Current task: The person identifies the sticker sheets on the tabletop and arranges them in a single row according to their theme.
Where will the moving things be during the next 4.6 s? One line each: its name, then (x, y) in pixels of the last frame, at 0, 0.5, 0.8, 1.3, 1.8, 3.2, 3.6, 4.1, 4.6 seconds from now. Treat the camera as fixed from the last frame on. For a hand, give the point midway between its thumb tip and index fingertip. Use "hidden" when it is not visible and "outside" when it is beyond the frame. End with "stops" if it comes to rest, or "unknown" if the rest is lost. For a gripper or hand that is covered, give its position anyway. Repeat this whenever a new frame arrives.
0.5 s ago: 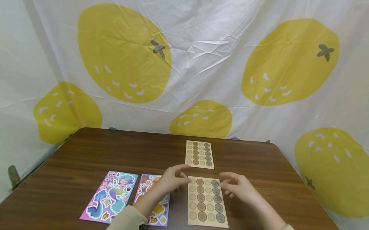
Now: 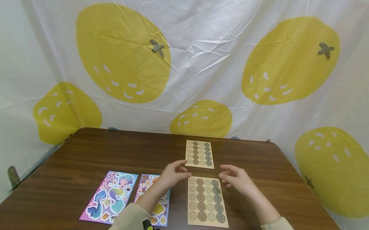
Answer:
left hand: (191, 164) (190, 159) (190, 157) (189, 154) (189, 153) stops
right hand: (220, 167) (220, 161) (219, 159) (218, 155) (216, 155) stops

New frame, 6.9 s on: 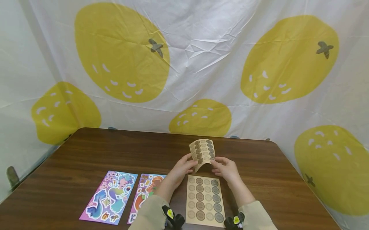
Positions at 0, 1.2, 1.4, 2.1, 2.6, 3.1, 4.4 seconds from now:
right hand: (213, 157) (212, 154) (212, 153) (213, 153) (214, 152) (215, 153) (223, 148)

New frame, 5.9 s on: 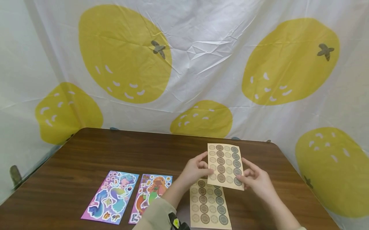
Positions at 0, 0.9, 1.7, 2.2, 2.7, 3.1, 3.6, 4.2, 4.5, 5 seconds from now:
kraft sheet of round stickers: (225, 165) (233, 171) (241, 179) (245, 182) (247, 185) (247, 190) (247, 194) (247, 197) (247, 200) (247, 202)
left hand: (211, 158) (218, 164) (225, 170) (229, 173) (230, 177) (230, 182) (231, 188) (230, 189) (231, 191) (232, 194)
right hand: (238, 164) (246, 169) (253, 172) (257, 176) (259, 178) (259, 182) (258, 185) (257, 188) (257, 191) (256, 192)

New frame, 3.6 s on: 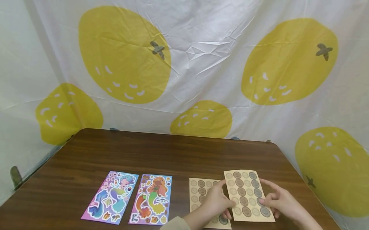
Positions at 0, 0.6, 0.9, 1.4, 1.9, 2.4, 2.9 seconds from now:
kraft sheet of round stickers: (247, 194) (246, 197) (247, 200) (247, 202) stops
left hand: (230, 187) (230, 189) (231, 191) (232, 194) stops
right hand: (258, 185) (257, 188) (257, 191) (256, 192) stops

